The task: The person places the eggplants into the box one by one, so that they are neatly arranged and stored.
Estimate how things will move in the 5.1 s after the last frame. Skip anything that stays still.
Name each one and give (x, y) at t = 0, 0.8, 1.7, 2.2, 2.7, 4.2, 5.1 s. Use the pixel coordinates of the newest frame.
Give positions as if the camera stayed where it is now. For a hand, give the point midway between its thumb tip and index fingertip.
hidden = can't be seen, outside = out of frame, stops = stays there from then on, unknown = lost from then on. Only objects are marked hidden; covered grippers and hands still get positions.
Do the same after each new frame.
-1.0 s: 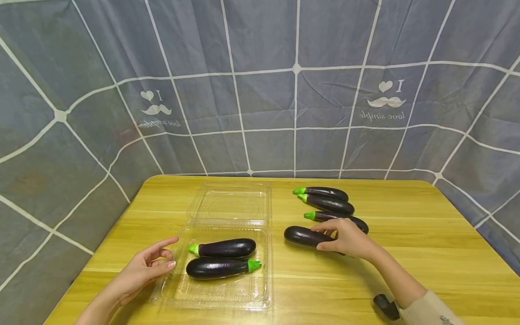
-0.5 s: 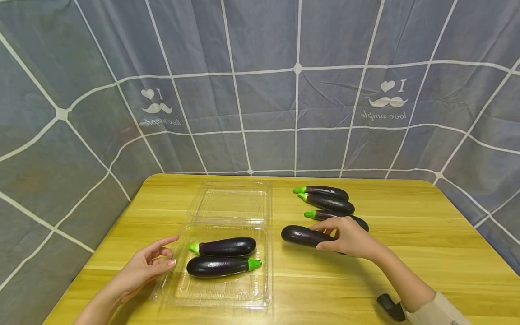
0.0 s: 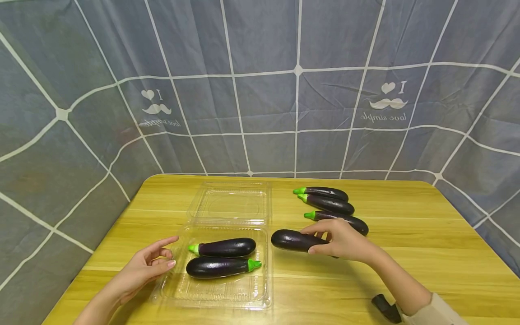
dark purple eggplant with green stem: (304, 242) (286, 247) (248, 262) (233, 271) (224, 274) (216, 287) (217, 285)
right hand: (302, 244) (280, 248) (244, 263) (226, 273) (217, 275) (211, 289) (241, 262)

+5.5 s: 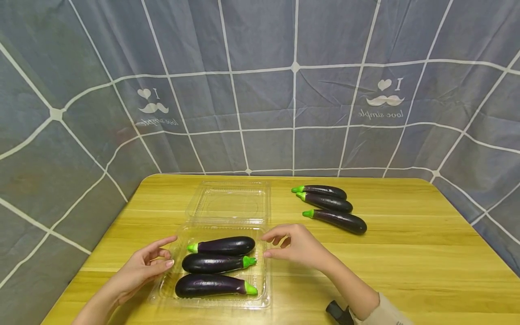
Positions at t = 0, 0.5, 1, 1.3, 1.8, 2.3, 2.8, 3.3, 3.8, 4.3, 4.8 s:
dark purple eggplant with green stem: (336, 219) (336, 219) (336, 219) (336, 219) (336, 219) (336, 219) (336, 219) (336, 219) (334, 219) (328, 222) (319, 219)
right hand: (259, 249) (288, 238) (312, 230) (326, 225) (342, 219) (348, 216) (349, 218) (347, 220) (345, 222) (340, 223) (332, 221)

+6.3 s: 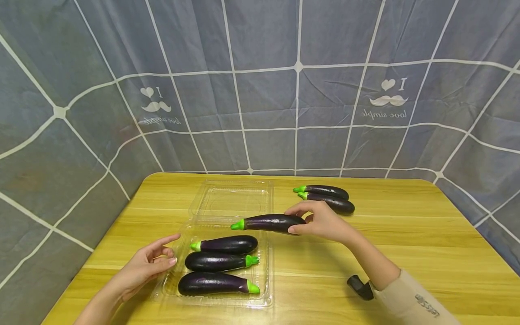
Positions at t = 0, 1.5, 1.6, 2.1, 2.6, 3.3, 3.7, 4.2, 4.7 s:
dark purple eggplant with green stem: (271, 223) (244, 230) (241, 230) (232, 233) (226, 233) (221, 234) stops
right hand: (285, 224) (253, 229) (251, 229) (242, 232) (235, 232) (229, 233) (229, 233) (236, 228) (247, 222)

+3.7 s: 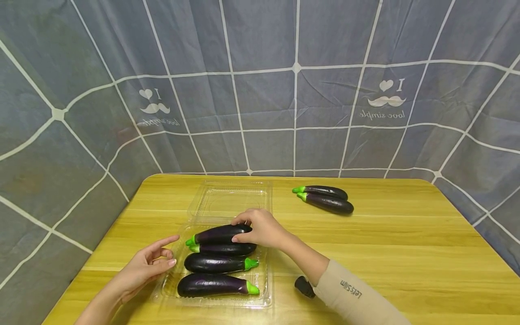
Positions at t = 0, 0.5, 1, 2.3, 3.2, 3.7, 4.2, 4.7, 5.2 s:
right hand: (228, 234) (235, 229) (246, 223) (301, 215) (330, 209) (340, 204) (341, 201) (340, 202) (338, 204)

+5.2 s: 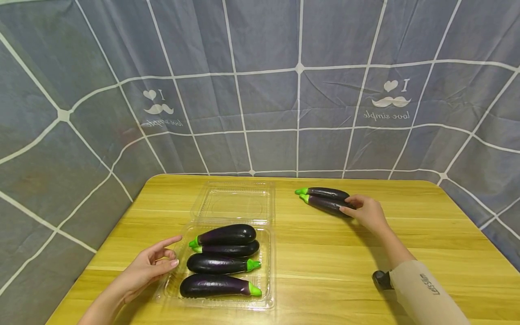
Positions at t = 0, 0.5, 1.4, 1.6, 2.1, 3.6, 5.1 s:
dark purple eggplant with green stem: (329, 206) (329, 207) (325, 210) (324, 211) (324, 213) (315, 219) (282, 232)
right hand: (341, 205) (340, 208) (335, 212) (335, 213) (335, 216) (327, 221) (297, 233)

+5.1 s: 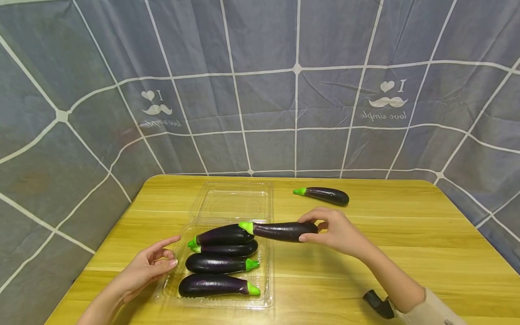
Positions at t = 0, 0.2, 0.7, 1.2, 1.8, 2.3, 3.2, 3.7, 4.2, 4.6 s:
dark purple eggplant with green stem: (280, 231) (272, 234) (252, 242) (240, 246) (233, 250) (229, 252) (225, 253) stops
right hand: (296, 232) (288, 235) (268, 241) (254, 245) (247, 250) (242, 253) (236, 256) stops

